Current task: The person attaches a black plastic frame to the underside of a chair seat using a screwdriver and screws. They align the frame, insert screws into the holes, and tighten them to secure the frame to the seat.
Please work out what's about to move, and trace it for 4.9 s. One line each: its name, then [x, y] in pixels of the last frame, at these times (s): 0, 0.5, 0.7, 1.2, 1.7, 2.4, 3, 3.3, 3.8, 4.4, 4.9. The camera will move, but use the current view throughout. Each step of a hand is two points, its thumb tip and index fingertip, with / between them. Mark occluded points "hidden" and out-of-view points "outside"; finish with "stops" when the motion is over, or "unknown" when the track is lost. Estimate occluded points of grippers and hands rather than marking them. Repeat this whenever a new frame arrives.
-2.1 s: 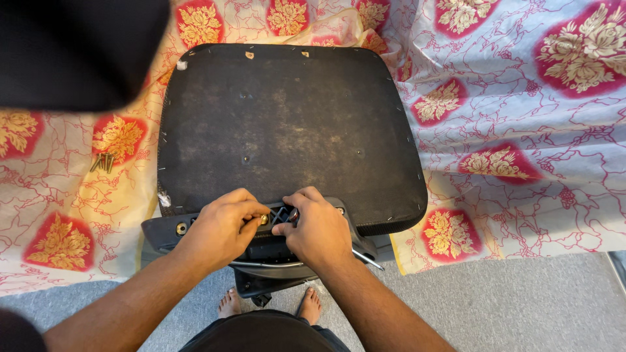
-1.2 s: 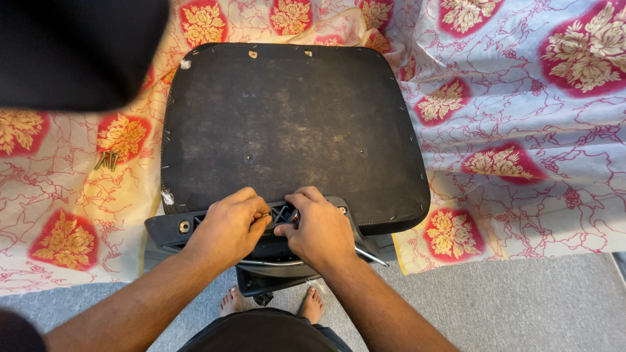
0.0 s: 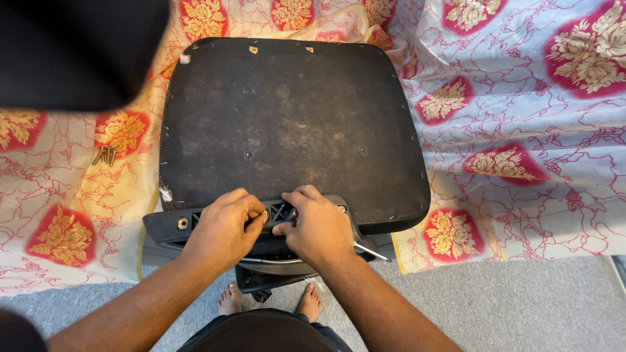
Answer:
brass screw: hidden hidden hidden hidden [112, 152] [105, 150] [178, 215] [183, 215] stops
left hand: [265, 218]/[259, 215] [269, 217]/[261, 214] [268, 218]/[266, 211] [109, 169]/[104, 167] [112, 160]/[106, 160] [110, 159]/[88, 140] [179, 221]/[173, 207] [183, 225]/[182, 211] [191, 223]/[191, 216] [193, 228]/[191, 216] [188, 226]/[179, 211]

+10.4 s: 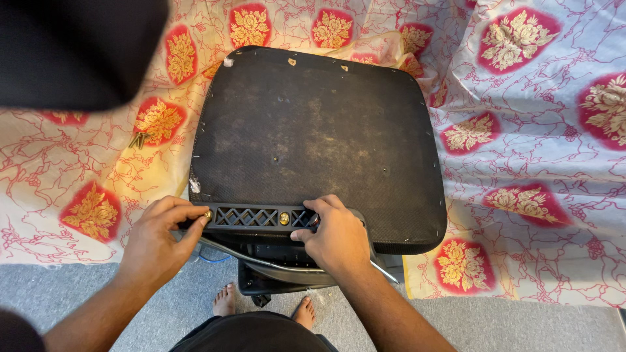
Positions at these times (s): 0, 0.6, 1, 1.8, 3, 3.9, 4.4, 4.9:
screwdriver with dark red handle: [356, 250] [293, 201] [235, 208] [196, 213] [125, 179] [157, 178] [129, 171] [180, 183]
brass screw: [207, 214] [199, 215] [195, 215] [190, 216] [188, 216] stops
left hand: [206, 222]/[205, 209] [198, 226]/[197, 211] [199, 225]/[200, 212] [195, 227]/[197, 210] [195, 225]/[196, 210] [194, 225]/[196, 208] [194, 226]/[196, 209] [195, 229]/[191, 194]
right hand: [293, 238]/[308, 206] [279, 171]/[280, 174] [198, 188]/[214, 197] [162, 191]/[181, 206] [113, 193]/[116, 134] [129, 180]/[139, 128] [127, 176]/[123, 126] [156, 186]/[166, 138]

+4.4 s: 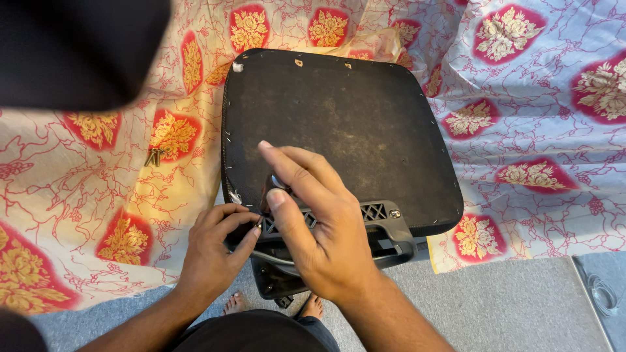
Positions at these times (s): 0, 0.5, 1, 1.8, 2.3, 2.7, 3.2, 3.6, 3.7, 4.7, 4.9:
screwdriver with dark red handle: [274, 192] [298, 196] [279, 183] [281, 190] [286, 190] [286, 188] [275, 187] [273, 189] [286, 190] [271, 196] [269, 182]
left hand: [256, 234]/[254, 218] [259, 237]/[250, 205] stops
right hand: [271, 197]/[265, 153] [277, 202]/[280, 159] [262, 202]/[266, 152] [276, 189]/[268, 144] [261, 194]/[262, 146] [264, 196]/[273, 143] [260, 207]/[262, 142] [264, 195]/[264, 139] [263, 191]/[269, 150] [255, 197]/[255, 152] [253, 199]/[257, 148]

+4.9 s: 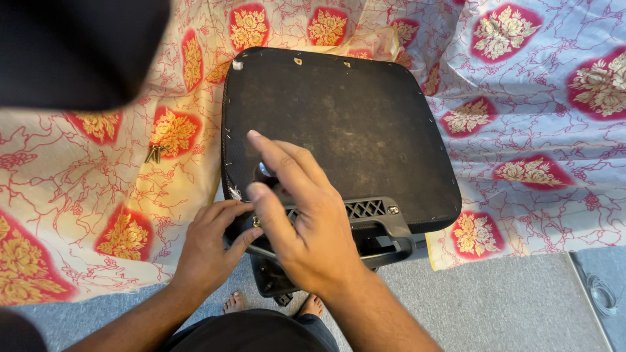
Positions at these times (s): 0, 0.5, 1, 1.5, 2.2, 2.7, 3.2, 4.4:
screwdriver with dark red handle: [265, 176] [271, 182] [273, 179] [272, 184] [271, 189] [247, 195] [263, 185] [273, 189]
left hand: [258, 233]/[248, 207] [269, 229]/[257, 185] [264, 233]/[255, 196] [263, 238]/[253, 195] [263, 236]/[253, 196] [262, 237]/[248, 204] [262, 235]/[251, 196] [261, 219]/[263, 197]
right hand: [250, 193]/[253, 144] [263, 183]/[258, 144] [266, 179]/[265, 140] [256, 187]/[252, 146] [256, 186]/[253, 146] [246, 198]/[232, 155] [252, 191]/[257, 151] [263, 200]/[267, 160]

